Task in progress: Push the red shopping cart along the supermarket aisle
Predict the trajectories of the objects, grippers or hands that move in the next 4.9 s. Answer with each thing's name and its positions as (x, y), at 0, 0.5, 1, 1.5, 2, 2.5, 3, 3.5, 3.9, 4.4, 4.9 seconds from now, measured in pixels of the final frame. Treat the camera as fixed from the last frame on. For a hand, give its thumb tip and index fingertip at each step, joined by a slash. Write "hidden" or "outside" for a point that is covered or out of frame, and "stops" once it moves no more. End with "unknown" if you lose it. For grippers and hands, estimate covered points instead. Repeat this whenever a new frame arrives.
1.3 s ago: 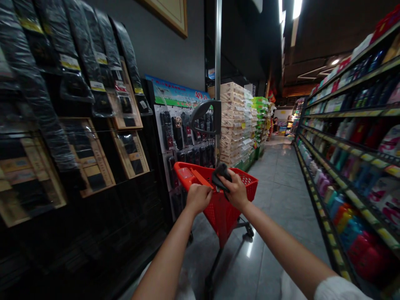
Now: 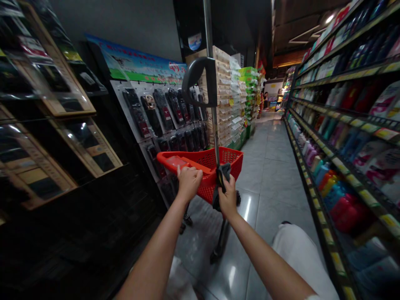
red shopping cart: (205, 172) (210, 167) (212, 168) (210, 169) (215, 171) stops
dark gray cleaning cloth: (221, 182) (228, 185) (237, 182) (238, 178) (244, 176) (258, 168) (234, 173) (236, 170) (239, 167) (262, 165) (239, 166)
left hand: (200, 170)/(202, 181) (210, 167)/(211, 177) (217, 168)/(218, 175) (198, 161)/(201, 161) (206, 160)/(206, 162) (213, 160)/(213, 162) (206, 159)/(202, 166) stops
right hand: (221, 188)/(220, 174) (226, 190)/(225, 181) (235, 181)/(234, 172) (236, 180)/(233, 168) (243, 175)/(238, 165) (260, 169)/(257, 158) (237, 182)/(233, 169) unknown

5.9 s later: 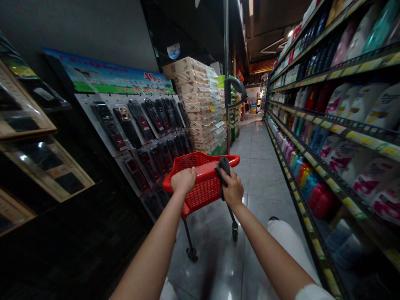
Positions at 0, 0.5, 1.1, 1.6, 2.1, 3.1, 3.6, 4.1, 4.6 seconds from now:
red shopping cart: (199, 178) (200, 178) (210, 181) (214, 176) stops
dark gray cleaning cloth: (223, 172) (218, 171) (242, 173) (247, 172) (246, 172) (220, 192) (239, 163) (239, 160) (236, 156)
left hand: (194, 168)/(191, 176) (195, 168)/(193, 177) (204, 171)/(201, 179) (212, 168)/(208, 176) (209, 175)/(205, 182) (210, 173)/(206, 182) stops
right hand: (225, 181)/(219, 168) (222, 182)/(214, 169) (241, 182)/(235, 168) (244, 182)/(241, 167) (240, 182)/(240, 167) (221, 190)/(223, 180) (240, 175)/(233, 161) (241, 164)/(234, 161) (239, 163)/(233, 163)

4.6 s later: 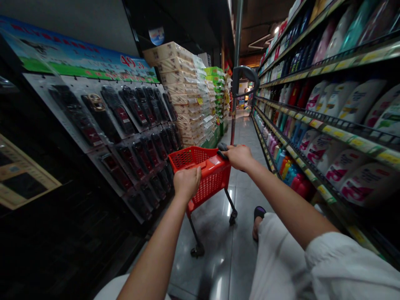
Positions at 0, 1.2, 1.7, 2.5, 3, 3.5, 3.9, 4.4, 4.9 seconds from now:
dark gray cleaning cloth: (224, 151) (238, 151) (227, 171) (219, 167) (218, 173) (236, 172) (241, 169) (241, 172) (255, 166)
left hand: (200, 167)/(195, 176) (200, 167)/(196, 176) (202, 166)/(199, 174) (190, 172)/(193, 174) (191, 171)/(198, 170) (205, 172)/(209, 168) (211, 170)/(213, 169) (219, 169)/(216, 167) (225, 172)/(221, 168)
right hand: (227, 157)/(221, 157) (242, 161)/(235, 149) (225, 176)/(227, 164) (221, 181)/(215, 163) (219, 185)/(217, 166) (234, 181)/(236, 161) (241, 175)/(240, 156) (240, 179)/(238, 161) (254, 171)/(252, 155)

